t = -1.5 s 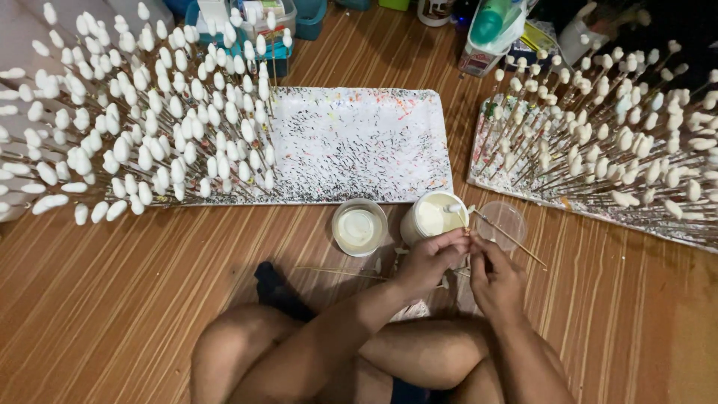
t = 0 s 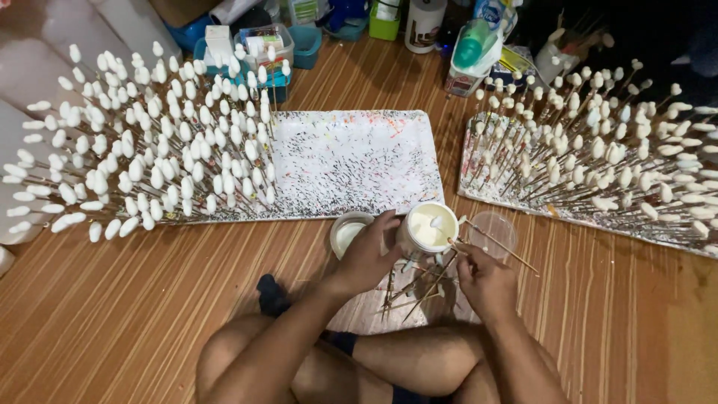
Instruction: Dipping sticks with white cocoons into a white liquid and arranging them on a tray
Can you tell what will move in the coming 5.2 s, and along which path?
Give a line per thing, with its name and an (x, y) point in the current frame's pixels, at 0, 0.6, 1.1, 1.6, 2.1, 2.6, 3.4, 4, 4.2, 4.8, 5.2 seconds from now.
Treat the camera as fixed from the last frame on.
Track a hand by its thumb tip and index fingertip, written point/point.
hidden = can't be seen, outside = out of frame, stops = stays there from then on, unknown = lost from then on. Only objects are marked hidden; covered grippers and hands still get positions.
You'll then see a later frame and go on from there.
wooden stick with white cocoon tip: (449, 238) (454, 237) (460, 239) (439, 245) (372, 245) (371, 252) (369, 255) (380, 248) (402, 245) (385, 242) (383, 239)
left hand: (399, 251)/(392, 214) (369, 240)/(359, 208) (340, 229)/(334, 197) (338, 233)/(333, 214) (337, 241)/(331, 224) (338, 243)/(334, 229) (339, 244)/(335, 232) (335, 241)/(335, 233) (331, 240)/(332, 236) (329, 243)/(330, 238) (320, 241)/(325, 242)
right hand: (465, 260)/(461, 251) (463, 254)/(460, 242) (472, 258)/(470, 244) (458, 262)/(454, 250) (387, 255)/(383, 250) (386, 260)/(384, 257) (384, 263)/(381, 258) (395, 264)/(391, 254) (409, 263)/(407, 251) (404, 259)/(400, 246) (403, 258)/(401, 245)

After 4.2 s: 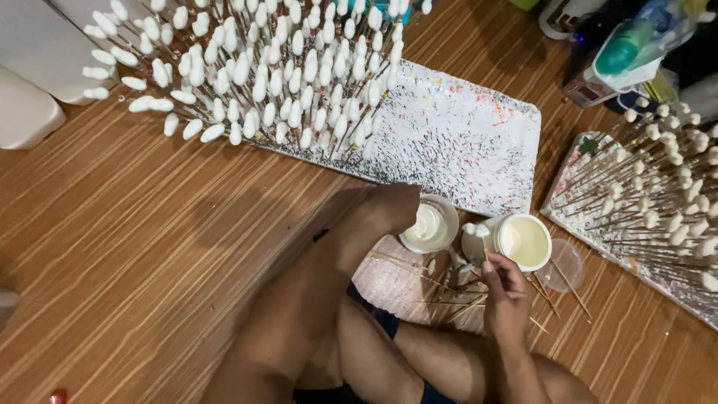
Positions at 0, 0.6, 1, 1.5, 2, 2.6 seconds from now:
wooden stick with white cocoon tip: (485, 246) (473, 238) (467, 232) (461, 234) (455, 235) (453, 241)
left hand: (406, 212)/(406, 207) (404, 214)/(403, 208) (402, 212)/(403, 213) (410, 212)/(417, 219) (409, 209)/(412, 216) (402, 213)/(405, 220)
right hand: (487, 268)/(487, 254) (487, 263)/(490, 250) (482, 260)/(486, 246) (475, 261)/(478, 248) (467, 260)/(468, 247) (464, 263)/(460, 253)

